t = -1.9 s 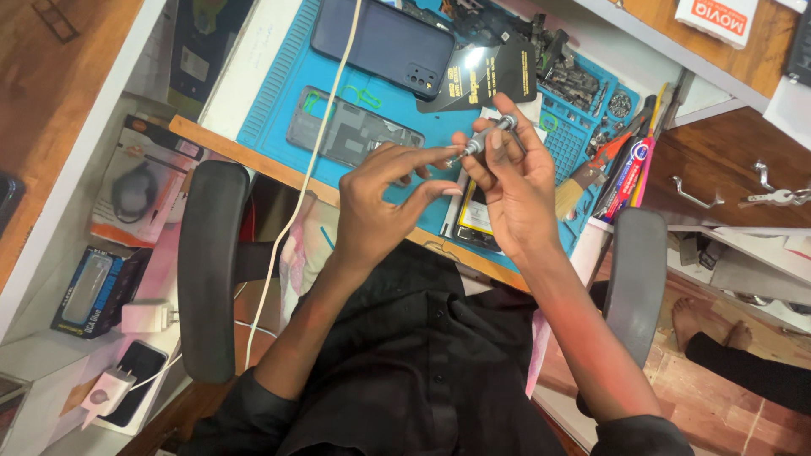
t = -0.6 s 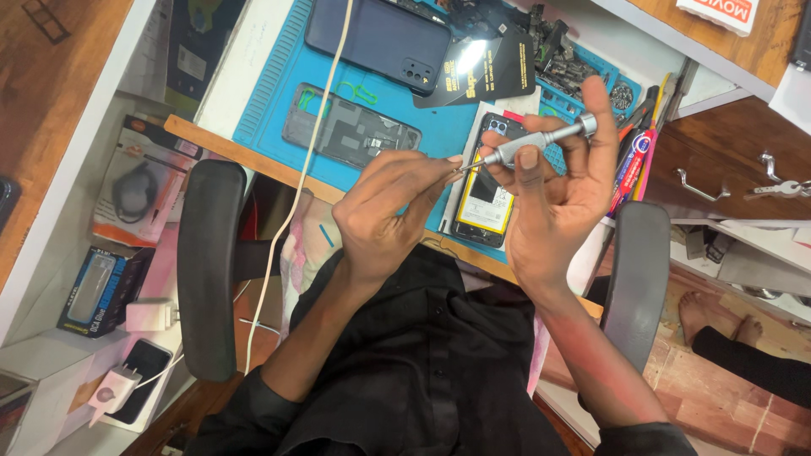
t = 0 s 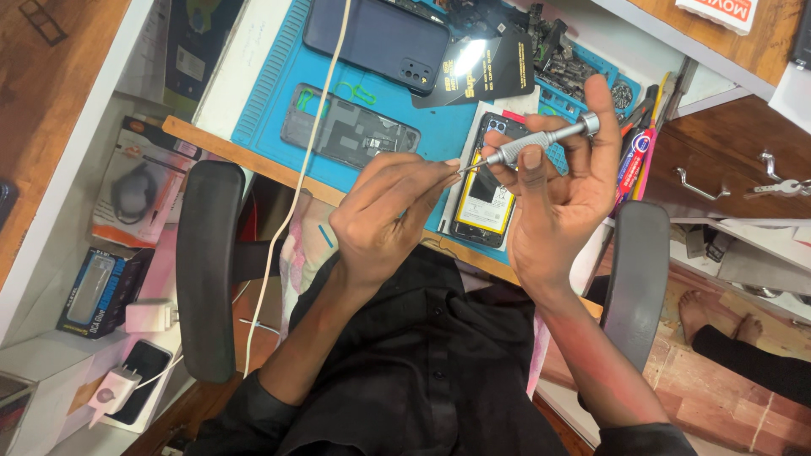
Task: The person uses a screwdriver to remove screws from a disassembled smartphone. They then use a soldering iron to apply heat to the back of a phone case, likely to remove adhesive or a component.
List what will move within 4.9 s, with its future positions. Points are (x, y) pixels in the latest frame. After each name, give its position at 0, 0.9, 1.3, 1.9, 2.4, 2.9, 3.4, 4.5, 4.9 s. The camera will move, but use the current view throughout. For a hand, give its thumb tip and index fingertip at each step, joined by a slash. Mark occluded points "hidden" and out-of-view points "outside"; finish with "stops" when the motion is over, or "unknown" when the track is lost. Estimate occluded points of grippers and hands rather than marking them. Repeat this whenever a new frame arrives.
silver precision screwdriver: (532, 143) (564, 172) (658, 128) (696, 80) (712, 93) (550, 154) (531, 168) (597, 122) (690, 77)
left hand: (445, 178)/(446, 162) (426, 172)/(428, 163) (443, 172)/(448, 166) (445, 181)/(451, 170) (440, 171)/(445, 160) (431, 169)/(454, 155) (429, 169)/(461, 153) (434, 175)/(450, 147) (426, 148)/(438, 122)
right hand: (527, 151)/(591, 92) (558, 175)/(597, 131) (646, 130)/(659, 102) (676, 72)/(689, 72) (700, 79)/(708, 74) (536, 157)/(532, 139) (515, 172)/(514, 151) (608, 120)/(591, 105) (676, 67)/(680, 65)

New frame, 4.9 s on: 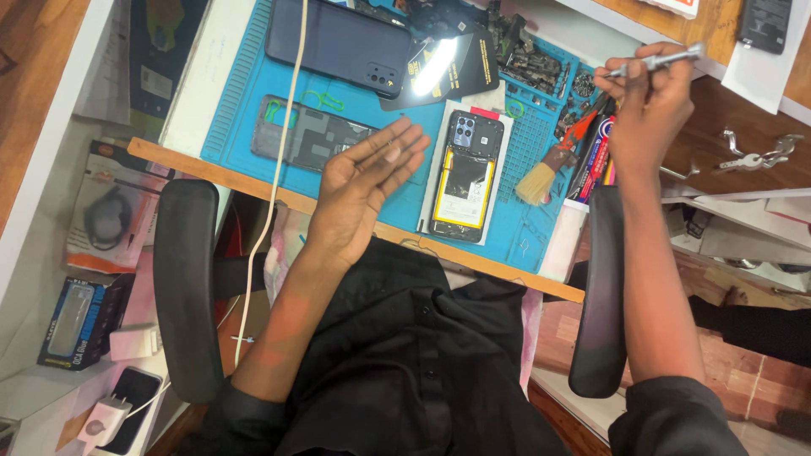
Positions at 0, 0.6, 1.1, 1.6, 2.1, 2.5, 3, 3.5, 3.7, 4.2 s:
silver precision screwdriver: (650, 63) (651, 62) (509, 120) (468, 134) (464, 136) (463, 138) (464, 137) (493, 144) (508, 176) (508, 208)
left hand: (396, 152)/(407, 125) (381, 131)/(407, 113) (397, 147)/(423, 123) (402, 161)/(426, 129) (402, 158)/(424, 130) (403, 159)/(425, 130) (404, 158)/(428, 132) (410, 158)/(422, 122) (414, 159)/(419, 120) (407, 147)/(418, 122)
right hand: (636, 55)/(640, 53) (639, 56)/(643, 53) (501, 125)/(552, 78) (454, 140)/(510, 85) (450, 144)/(506, 86) (447, 145)/(505, 85) (451, 144)/(507, 84) (503, 145)/(519, 100) (508, 172)/(533, 131) (500, 207)/(529, 162)

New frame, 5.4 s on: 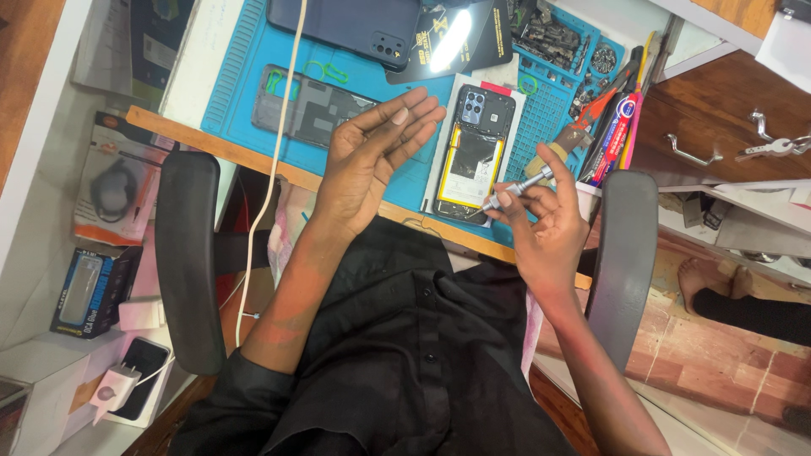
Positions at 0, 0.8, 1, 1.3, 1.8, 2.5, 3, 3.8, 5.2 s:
silver precision screwdriver: (512, 193) (513, 193) (512, 193) (512, 193) (515, 198) (489, 219) (489, 219) (491, 215) (536, 192)
left hand: (404, 117)/(420, 95) (418, 130)/(433, 104) (418, 130)/(433, 104) (419, 130)/(434, 104) (435, 146)/(450, 125) (430, 142)/(443, 113) (425, 132)/(439, 110) (410, 128)/(439, 107) (419, 136)/(445, 114)
right hand: (503, 194)/(540, 145) (503, 192)/(538, 147) (503, 193)/(538, 148) (501, 193)/(537, 147) (497, 207)/(537, 165) (496, 229)/(483, 218) (497, 223)/(485, 202) (484, 226)/(497, 197) (518, 199)/(581, 150)

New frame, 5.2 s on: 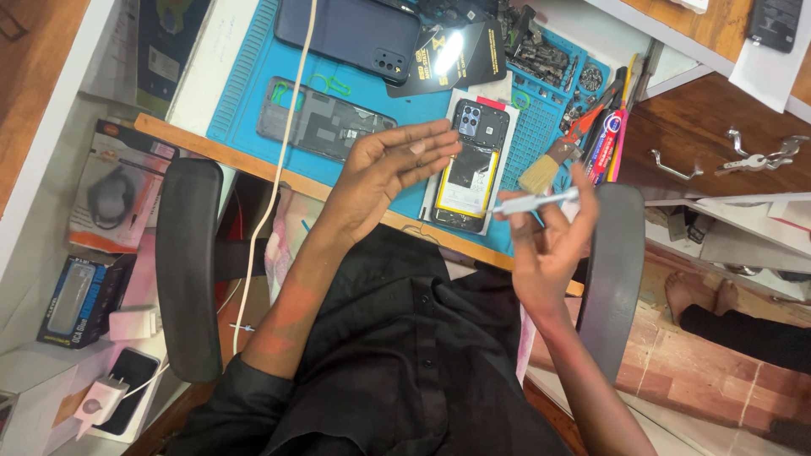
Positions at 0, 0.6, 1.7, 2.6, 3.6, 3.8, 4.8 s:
silver precision screwdriver: (532, 203) (500, 166) (509, 197) (498, 200) (499, 199) (500, 199) (477, 224)
left hand: (421, 147)/(445, 127) (443, 183)/(468, 158) (434, 161)/(440, 118) (425, 142)/(432, 115) (424, 150)/(432, 116) (426, 150)/(432, 115) (421, 142)/(432, 114)
right hand: (515, 209)/(574, 163) (486, 174)/(553, 136) (491, 209)/(536, 156) (480, 215)/(526, 157) (483, 213)/(532, 156) (483, 213)/(533, 156) (479, 227)/(491, 195)

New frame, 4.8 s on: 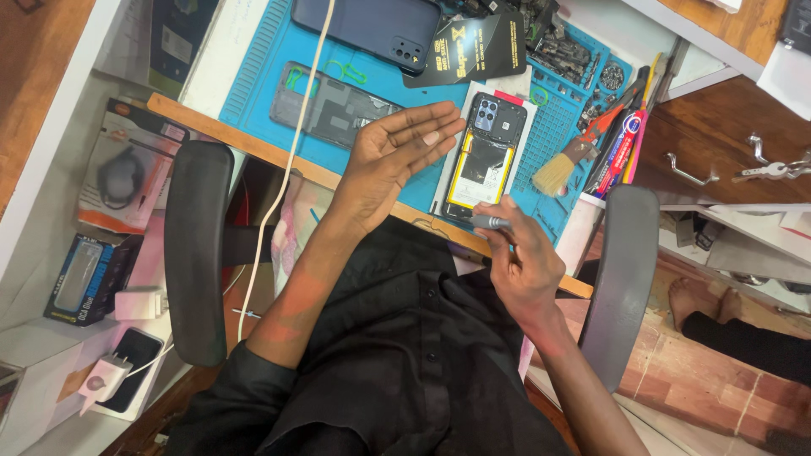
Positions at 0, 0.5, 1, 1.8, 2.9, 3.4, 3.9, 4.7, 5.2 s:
silver precision screwdriver: (489, 223) (487, 223) (488, 223) (482, 225) (484, 170) (512, 165) (543, 191) (542, 201) (541, 202)
left hand: (436, 136)/(449, 108) (431, 131)/(449, 109) (419, 123)/(448, 108) (437, 157)/(453, 107) (440, 170)/(464, 113) (439, 169)/(462, 115) (454, 166)/(455, 116) (467, 174)/(460, 131) (464, 167)/(460, 132)
right hand: (490, 226)/(506, 194) (491, 231)/(484, 210) (494, 230)/(489, 204) (500, 228)/(485, 205) (474, 178)/(527, 138) (493, 173)/(574, 131) (532, 198)/(579, 151) (533, 207)/(579, 161) (532, 209)/(580, 162)

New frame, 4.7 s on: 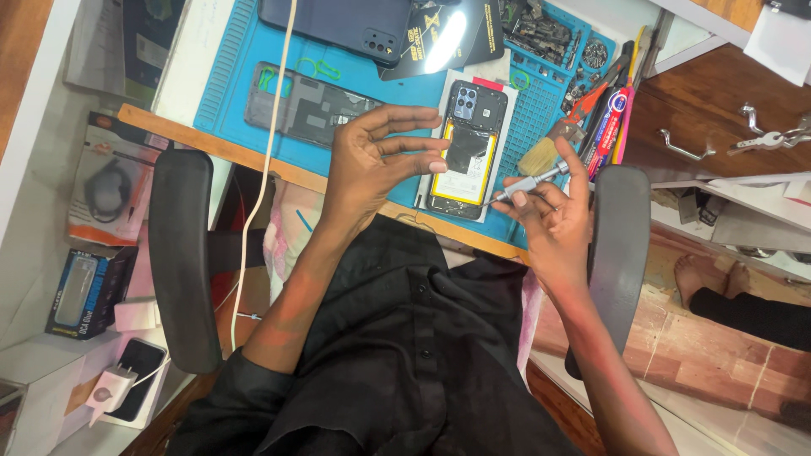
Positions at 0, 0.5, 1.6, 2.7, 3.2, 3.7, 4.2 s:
silver precision screwdriver: (525, 185) (524, 186) (501, 206) (515, 197) (504, 198) (502, 197) (468, 185)
left hand: (442, 162)/(432, 118) (439, 156)/(433, 120) (443, 164)/(435, 124) (461, 221)/(472, 174) (458, 222)/(475, 176) (461, 232)/(473, 181) (388, 143)/(380, 133)
right hand: (515, 192)/(560, 141) (515, 194)/(561, 142) (513, 213)/(510, 186) (496, 205)/(565, 158) (486, 208)/(552, 159) (485, 207)/(547, 158) (455, 200)/(505, 146)

